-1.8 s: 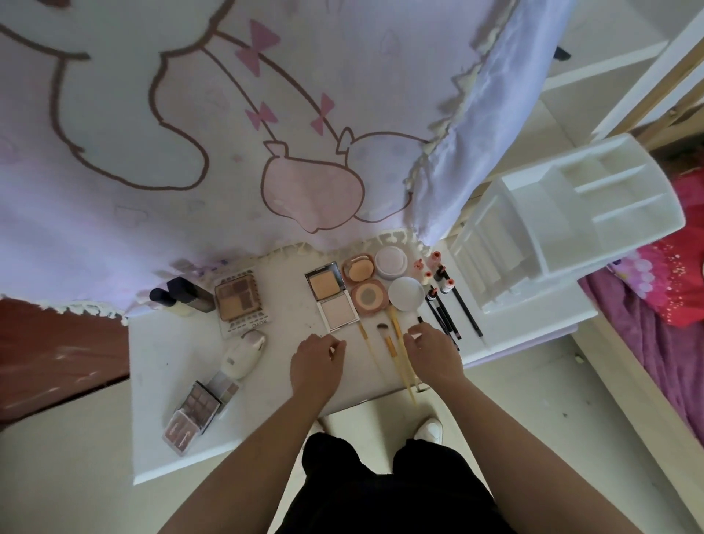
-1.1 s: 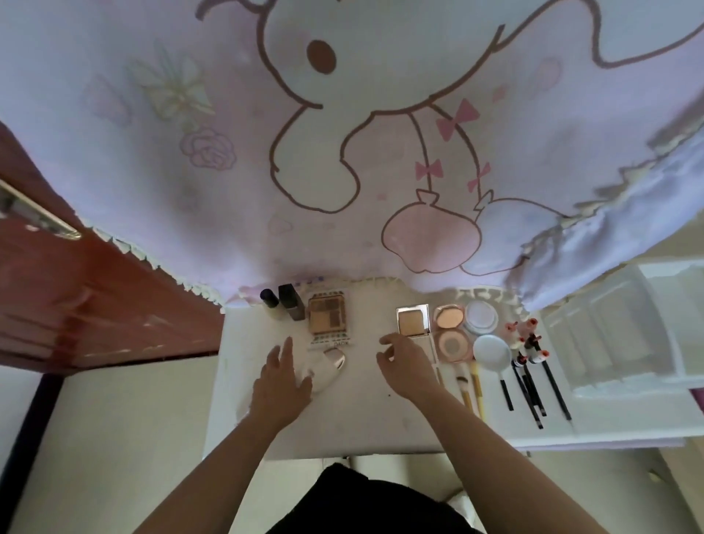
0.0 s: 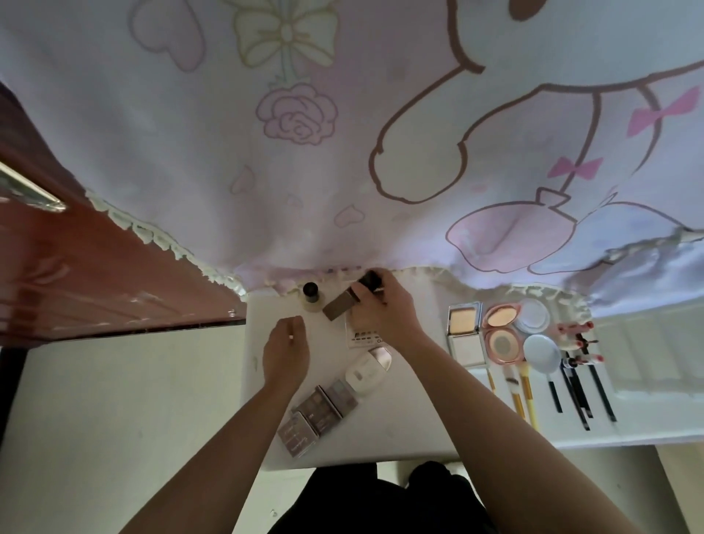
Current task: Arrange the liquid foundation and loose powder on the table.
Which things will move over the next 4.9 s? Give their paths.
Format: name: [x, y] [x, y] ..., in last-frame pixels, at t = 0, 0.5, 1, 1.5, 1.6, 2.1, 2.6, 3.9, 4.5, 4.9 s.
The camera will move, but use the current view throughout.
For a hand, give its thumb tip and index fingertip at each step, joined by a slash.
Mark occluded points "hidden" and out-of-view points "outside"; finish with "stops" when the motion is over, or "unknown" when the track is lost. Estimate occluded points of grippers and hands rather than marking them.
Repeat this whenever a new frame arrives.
brown square foundation bottle: [340, 305] [401, 341] [426, 372] [437, 341] [433, 331] [410, 284] stops
black square cap: [370, 282] [426, 332] [559, 328] [507, 342] [496, 331] [432, 282] [437, 286] stops
beige foundation bottle: [312, 303] [312, 303] [312, 303] [312, 303] [312, 303] [312, 303] [312, 303] [340, 334] [358, 343] [390, 335]
black round cap: [311, 291] [311, 291] [311, 291] [311, 291] [311, 291] [311, 291] [311, 291] [364, 321] [536, 278] [491, 331]
left hand: [296, 318]/[301, 326] [383, 317]/[388, 350] [419, 348]/[429, 377] [455, 349]/[444, 339] [446, 347]/[441, 337] [419, 292]/[417, 278] [407, 300]/[404, 280] [354, 351]/[332, 309] [375, 366]/[361, 359] [405, 348]/[395, 347]
right hand: [357, 285]/[363, 279] [438, 313]/[426, 327] [575, 319]/[566, 321] [524, 350]/[520, 332] [508, 341]/[508, 321] [433, 285]/[437, 280] [444, 283]/[449, 270] [369, 304]/[365, 310] [555, 260]/[544, 255] [485, 332]/[490, 320]

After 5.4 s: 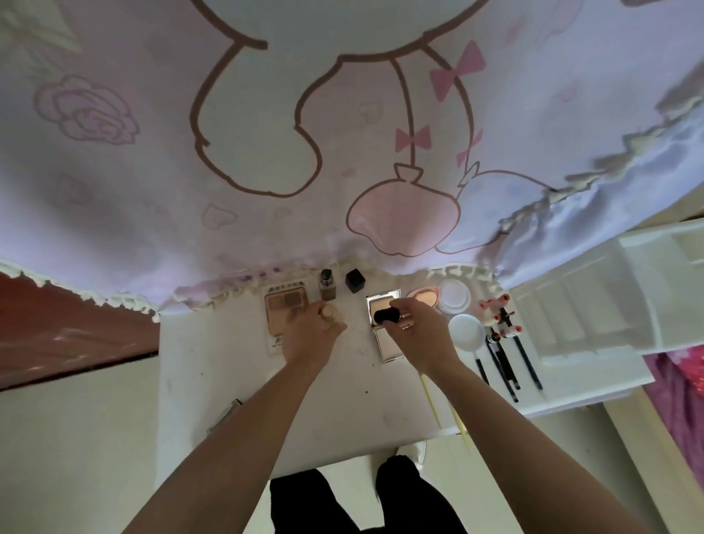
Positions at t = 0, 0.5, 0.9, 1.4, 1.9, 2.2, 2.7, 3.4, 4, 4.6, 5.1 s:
black round cap: [386, 316] [355, 308] stops
white oval bottle: [287, 379] [287, 379] [287, 379] [287, 379] [285, 380] [291, 375] [311, 363] [319, 350] [310, 353] [296, 343] [304, 348]
shiny rose-gold cap: [303, 359] [303, 359] [303, 359] [303, 359] [305, 360] [318, 367] [333, 363] [332, 355] [331, 348] [321, 339] [331, 350]
left hand: [348, 322]/[332, 309] [346, 324]/[328, 306] [310, 324]/[303, 313] [224, 363]/[221, 349] [264, 400]/[274, 391] [265, 377]/[275, 376] [289, 335]/[297, 346] [297, 317]/[310, 328] [300, 325]/[310, 339] [270, 311]/[289, 327] [279, 312]/[291, 317]
right hand: [386, 321]/[388, 306] [358, 308]/[355, 304] [370, 296]/[365, 287] [318, 334]/[318, 326] [324, 388]/[314, 348] [314, 360]/[322, 356] [334, 338]/[323, 365] [350, 317]/[343, 353] [330, 327]/[340, 345] [324, 315]/[328, 318] [340, 313]/[326, 345]

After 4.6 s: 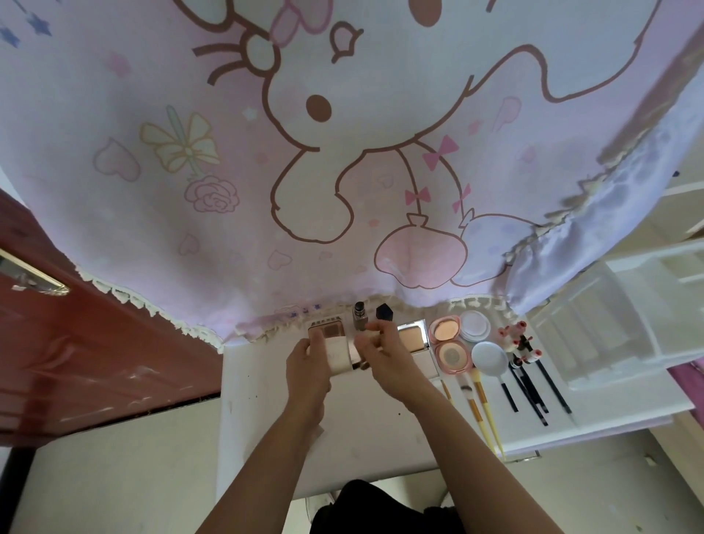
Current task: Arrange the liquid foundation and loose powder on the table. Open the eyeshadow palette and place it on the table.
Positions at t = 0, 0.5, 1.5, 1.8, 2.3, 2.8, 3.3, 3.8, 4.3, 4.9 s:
white oval bottle: [337, 355] [343, 359] [355, 369] [368, 367] [373, 368] stops
shiny rose-gold cap: [356, 352] [365, 360] [436, 362] [415, 386] [398, 368] stops
pink contour palette with brown and beige pans: [326, 333] [326, 333] [326, 333] [326, 333] [326, 333] [326, 333] [323, 341] [308, 370] [280, 369] [271, 363]
left hand: [317, 328]/[331, 343] [324, 328]/[332, 335] [364, 380]/[352, 372] [376, 377]/[364, 372] [385, 387]/[367, 379] [321, 395]/[317, 375] [260, 425]/[263, 397] [235, 430]/[260, 400] [247, 381]/[254, 383] [251, 352]/[266, 363]
right hand: [358, 328]/[362, 334] [371, 327]/[361, 356] [430, 361]/[434, 362] [414, 390]/[416, 384] [395, 373]/[399, 363] [394, 348]/[397, 347] [320, 369]/[315, 328] [319, 392]/[303, 359] [264, 402]/[298, 345] [269, 401]/[295, 334]

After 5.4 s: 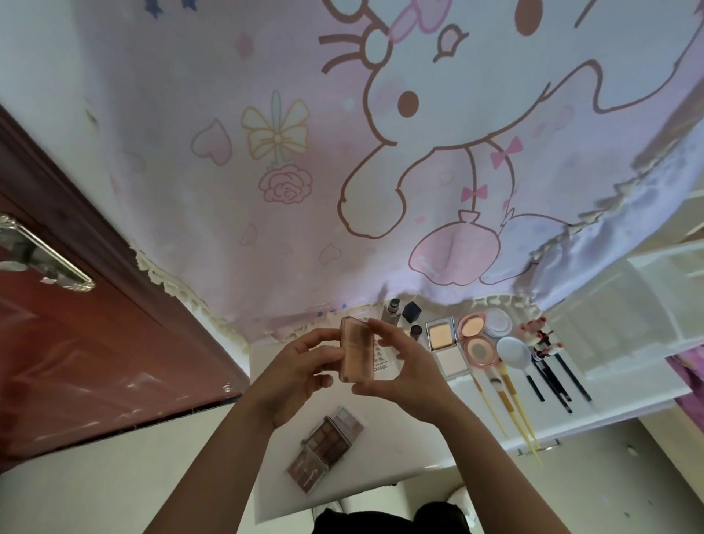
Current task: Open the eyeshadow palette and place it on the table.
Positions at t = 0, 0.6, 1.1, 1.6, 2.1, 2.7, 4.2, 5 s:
pink contour palette with brown and beige pans: [355, 350] [343, 359] [331, 353] [331, 363] [390, 408] [414, 426] [411, 436] [411, 436]
small red eyeshadow palette: [307, 469] [307, 469] [307, 469] [307, 469] [307, 469] [307, 469] [306, 463] [302, 414]
left hand: [344, 352]/[354, 338] [334, 356]/[353, 344] [333, 359]/[330, 330] [307, 340]/[334, 341] [370, 417]/[381, 408] [397, 438]/[395, 432] [317, 483]/[300, 447] [322, 431]/[300, 394]
right hand: [353, 389]/[367, 321] [346, 398]/[352, 326] [343, 372]/[339, 358] [389, 321]/[374, 327] [411, 416]/[397, 402] [436, 431]/[417, 426] [358, 458]/[347, 429] [322, 407]/[316, 405]

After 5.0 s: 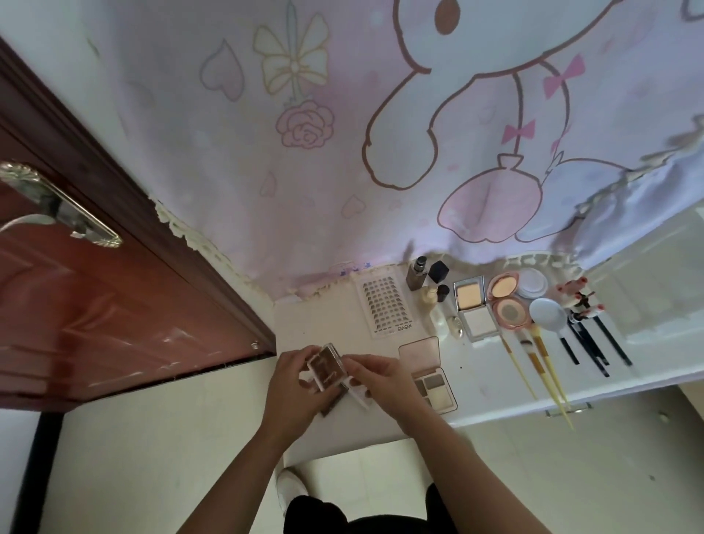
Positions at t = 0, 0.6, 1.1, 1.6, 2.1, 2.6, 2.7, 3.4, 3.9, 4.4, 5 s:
small red eyeshadow palette: [327, 368] [340, 372] [350, 360] [346, 357] [357, 357] [374, 354] [375, 352] [394, 410] [421, 414] [485, 387] [477, 386]
left hand: [346, 384]/[324, 349] [354, 380]/[341, 350] [331, 337]/[346, 345] [343, 358]/[346, 342] [343, 340]/[352, 339] [336, 353]/[347, 347] [344, 360]/[345, 347] [368, 381]/[363, 374] [382, 409]/[354, 364] [381, 396]/[352, 366] [383, 403]/[349, 359]
right hand: [347, 362]/[340, 360] [349, 371]/[342, 366] [359, 365]/[351, 348] [360, 365]/[349, 350] [371, 352]/[349, 348] [400, 344]/[378, 355] [400, 345]/[379, 355] [383, 434]/[397, 401] [408, 436]/[422, 418] [467, 399]/[481, 395] [459, 395]/[481, 381]

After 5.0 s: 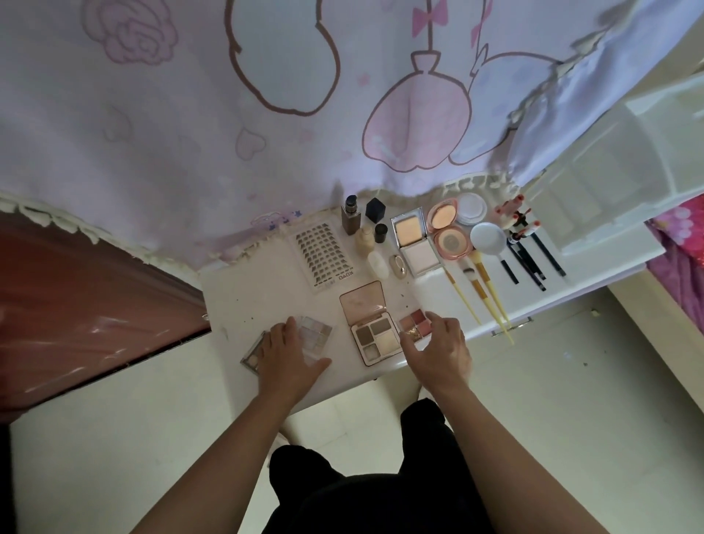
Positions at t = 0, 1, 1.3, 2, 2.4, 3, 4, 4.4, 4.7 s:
white nine-pan glitter eyeshadow palette: [312, 334] [286, 302] [278, 281] [275, 317] [301, 327] [318, 345] [337, 358] [344, 356] [343, 352]
left hand: [329, 357]/[289, 320] [255, 311]/[255, 282] [257, 308]/[258, 257] [252, 294]/[290, 298] [271, 318]/[297, 313] [288, 340]/[305, 335] [309, 341]/[316, 340] [310, 343]/[315, 343] [282, 349]/[283, 346]
right hand: [404, 335]/[426, 317] [271, 336]/[282, 301] [268, 328]/[273, 286] [319, 278]/[311, 278] [336, 255]/[327, 258] [336, 363]/[323, 356] [359, 372]/[357, 355] [366, 372]/[359, 366] [357, 362]/[352, 358]

